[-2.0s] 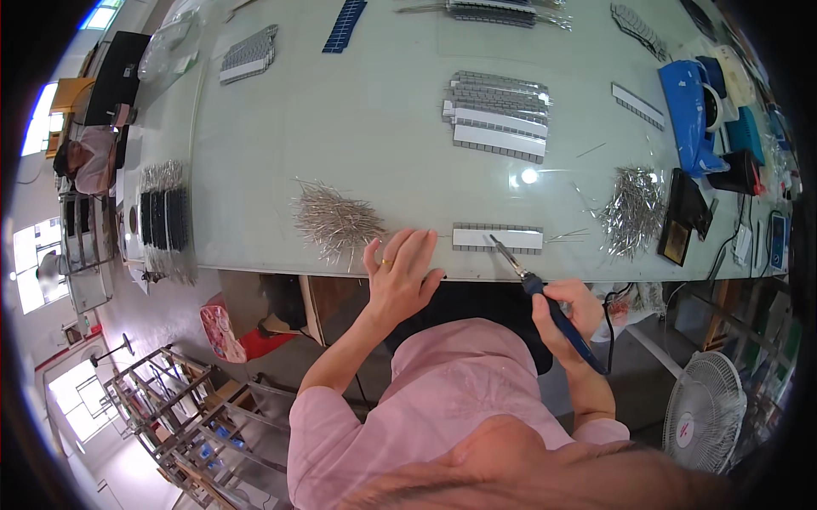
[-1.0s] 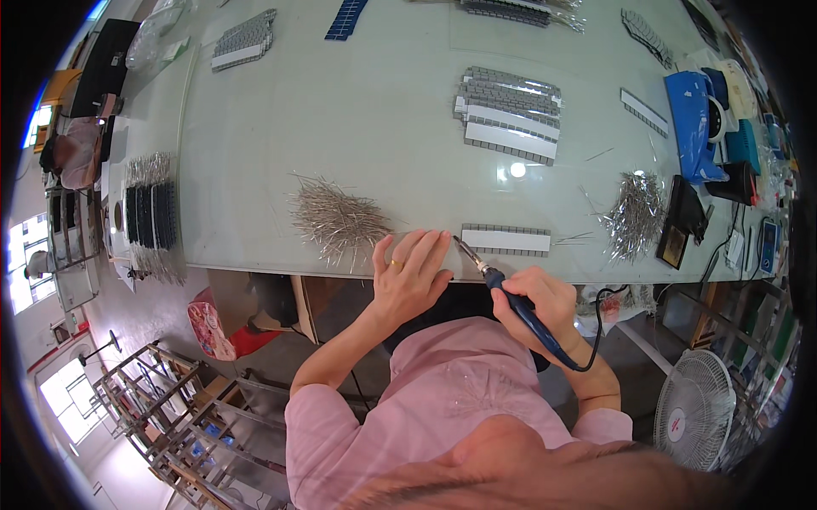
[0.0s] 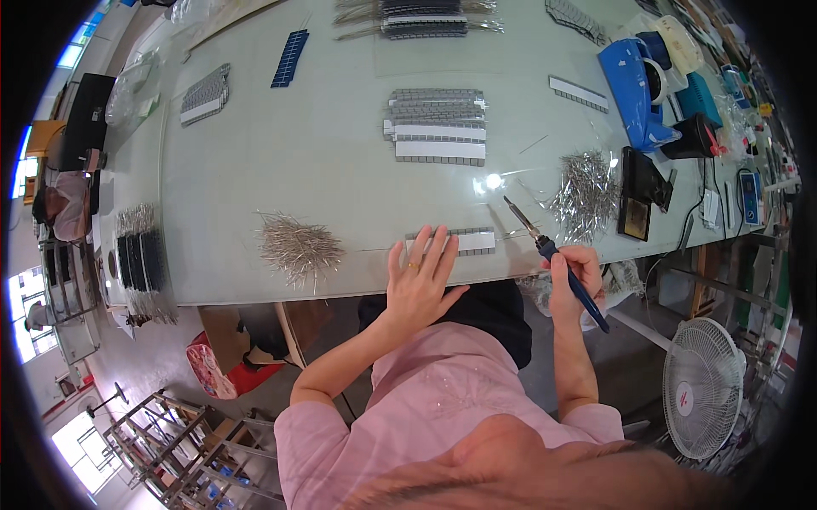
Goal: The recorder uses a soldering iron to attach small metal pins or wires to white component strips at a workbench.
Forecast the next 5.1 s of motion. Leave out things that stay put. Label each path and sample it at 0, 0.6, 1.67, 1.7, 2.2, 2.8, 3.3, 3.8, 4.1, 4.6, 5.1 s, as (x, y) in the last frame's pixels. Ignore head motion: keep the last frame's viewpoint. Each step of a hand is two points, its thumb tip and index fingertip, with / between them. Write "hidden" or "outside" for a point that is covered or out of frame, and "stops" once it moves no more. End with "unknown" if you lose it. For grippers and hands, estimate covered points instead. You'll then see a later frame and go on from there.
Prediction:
blue soldering iron: (554, 258) (575, 234) (571, 215) (568, 213) (564, 206) (575, 199) (574, 214) (572, 234) (570, 234) (563, 270) (551, 284)
white and grey component strip: (451, 242) (469, 279) hidden hidden hidden hidden hidden hidden hidden hidden hidden
left hand: (462, 285)/(452, 240) (450, 289)/(469, 270) (456, 165)/(464, 130) (458, 183)/(464, 146) (453, 268)/(452, 221) (565, 316)/(596, 248) (599, 247)/(616, 206) (492, 283)/(497, 248) (507, 271)/(512, 235) (437, 273)/(446, 237) unknown
right hand: (553, 255)/(563, 256) (577, 232)/(581, 235) (565, 227)/(571, 225) (565, 226)/(570, 223) (570, 219)/(574, 218) (571, 214)/(573, 214) (574, 226)/(579, 225) (570, 232)/(578, 231) (567, 233)/(576, 232) (558, 268)/(569, 267) (544, 283)/(556, 280)

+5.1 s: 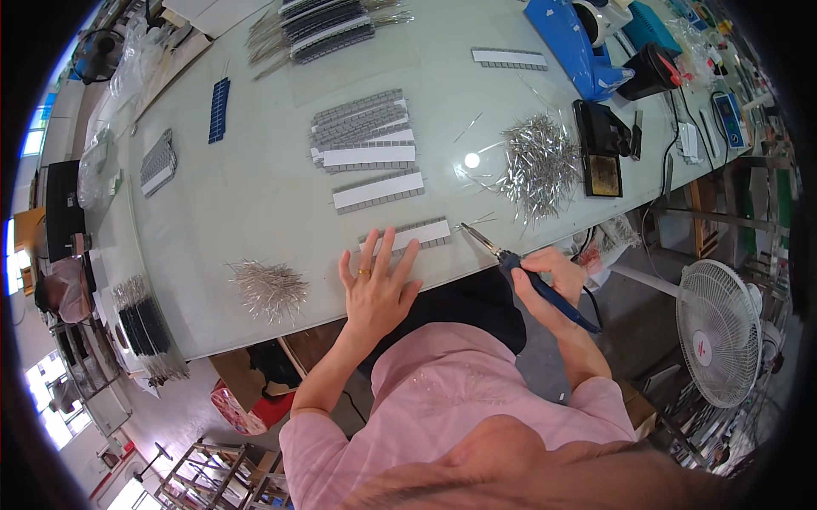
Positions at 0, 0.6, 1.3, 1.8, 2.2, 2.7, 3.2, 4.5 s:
blue soldering iron: (521, 270) (518, 272) (515, 275) (518, 268) (513, 274) (519, 283) (505, 277) (426, 291)
white and grey component strip: (398, 239) (406, 238) (407, 242) (407, 244) (408, 249) stops
right hand: (513, 271)/(524, 265) (510, 273)/(522, 265) (507, 278)/(521, 270) (512, 266)/(522, 265) (507, 275)/(518, 271) (514, 284)/(526, 279) (505, 281)/(515, 274) (423, 294)/(427, 287)

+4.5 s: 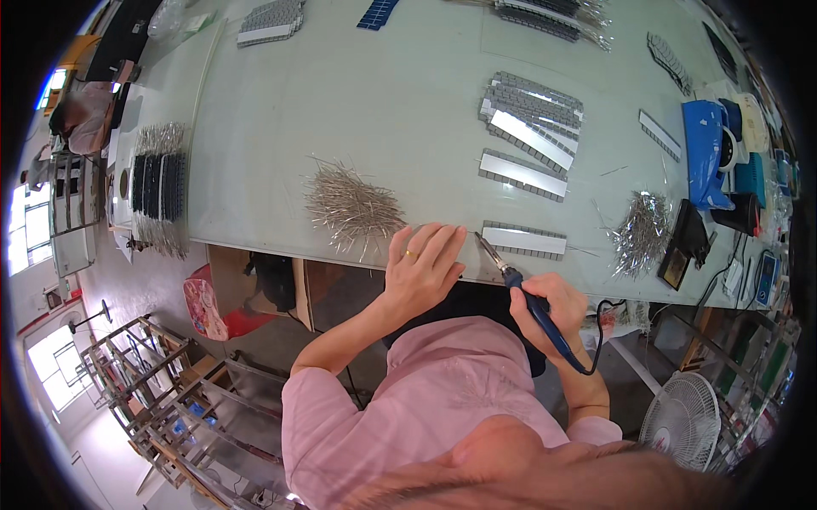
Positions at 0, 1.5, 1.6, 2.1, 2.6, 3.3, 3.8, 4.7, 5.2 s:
blue soldering iron: (523, 289) (599, 294) (599, 297) (601, 298) (587, 291) (585, 290) (585, 293) (570, 287) (524, 263)
white and grey component strip: (523, 175) (515, 190) (508, 206) (504, 211) (509, 211) (518, 211) stops
left hand: (455, 263)/(461, 231) (520, 239)/(523, 192) (510, 255)/(516, 209) (554, 270)/(566, 231) (499, 252)/(514, 218) (505, 252)/(519, 218) (388, 221)/(377, 187) (453, 238)/(443, 198) (457, 238)/(452, 197)
right hand: (516, 290)/(530, 286) (600, 293)/(608, 294) (598, 296)/(607, 295) (597, 296)/(608, 295) (584, 288)/(593, 289) (579, 285)/(591, 287) (579, 288)/(592, 290) (563, 287)/(576, 286) (513, 259)/(529, 260)

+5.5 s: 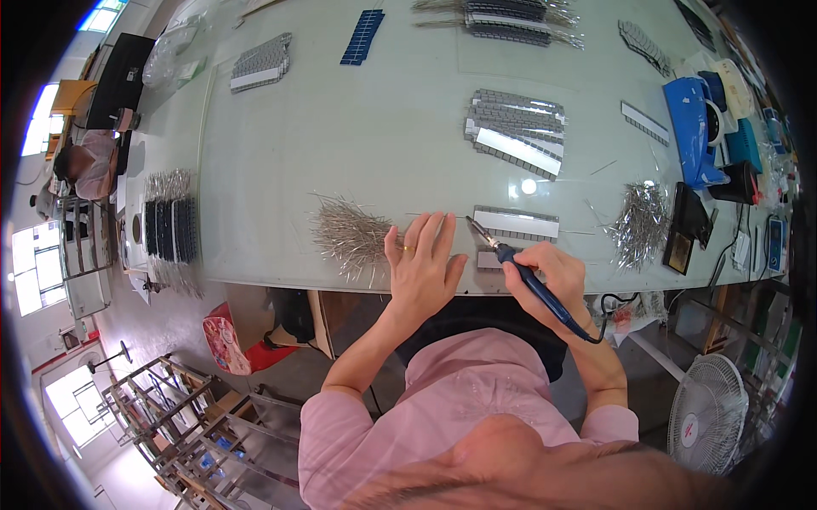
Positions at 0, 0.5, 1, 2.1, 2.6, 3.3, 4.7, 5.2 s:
blue soldering iron: (518, 266) (528, 252) (613, 269) (621, 262) (613, 257) (614, 255) (600, 302) (594, 306)
white and grey component strip: (516, 261) (512, 261) (522, 288) hidden hidden hidden hidden hidden
white and grey component strip: (517, 223) (517, 223) (517, 223) (508, 292) (512, 18) (519, 32) hidden hidden
white and grey component strip: hidden hidden hidden hidden hidden (501, 205) (500, 240) (508, 242)
white and grey component strip: hidden hidden hidden hidden hidden (511, 183) (508, 219) (508, 219)
left hand: (458, 256)/(450, 218) (503, 300)/(504, 269) (505, 301)/(524, 280) (489, 294)/(512, 281) (497, 20)/(506, 9) (499, 247)/(517, 204) (495, 281)/(514, 249) (500, 280)/(520, 251)
right hand: (508, 266)/(523, 263) (518, 251)/(530, 246) (612, 265)/(620, 263) (621, 257)/(627, 257) (612, 254)/(618, 254) (613, 253)/(619, 252) (595, 301)/(605, 300) (586, 306)/(598, 305)

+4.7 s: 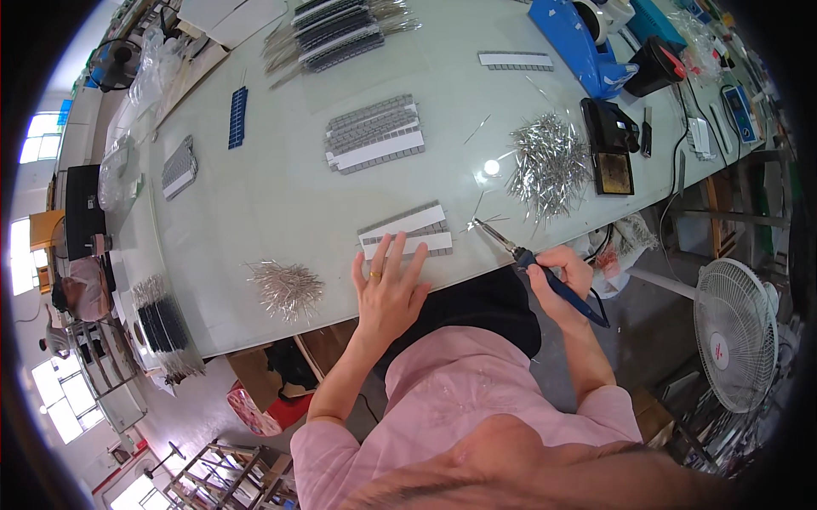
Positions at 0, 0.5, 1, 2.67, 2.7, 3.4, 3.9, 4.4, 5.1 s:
blue soldering iron: (535, 265) (522, 273) (519, 273) (546, 263) (545, 262) (511, 238) stops
left hand: (425, 282)/(424, 248) (429, 280)/(431, 247) (432, 280)/(433, 247) (432, 229)/(452, 196) (427, 229)/(446, 194) (434, 262)/(426, 220) (435, 260)/(430, 218) unknown
right hand: (530, 266)/(540, 261) (514, 276)/(526, 270) (510, 275)/(522, 270) (544, 257)/(553, 256) (542, 257)/(551, 256) (503, 236)/(513, 233) (504, 236)/(515, 233) (501, 240)/(513, 235) (511, 238)/(520, 235)

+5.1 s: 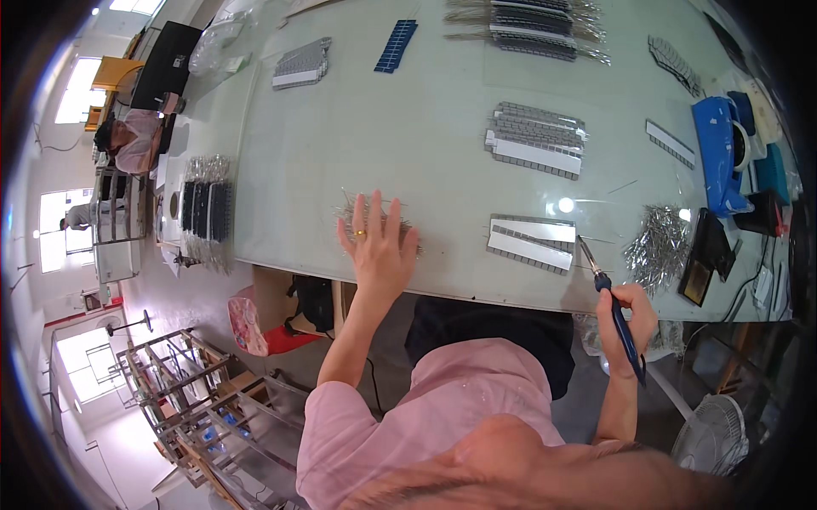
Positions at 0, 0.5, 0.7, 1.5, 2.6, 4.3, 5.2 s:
blue soldering iron: (608, 296) (614, 296) (597, 300) (533, 275) (533, 274) (531, 283) (532, 281)
left hand: (407, 231)/(392, 202) (479, 263)/(471, 225) (480, 263)/(472, 226) unknown
right hand: (606, 293)/(615, 295) (611, 292)/(621, 294) (594, 300)/(605, 299) (528, 273)/(539, 269) (523, 272)/(537, 272) (524, 281)/(537, 280) (523, 286)/(535, 283)

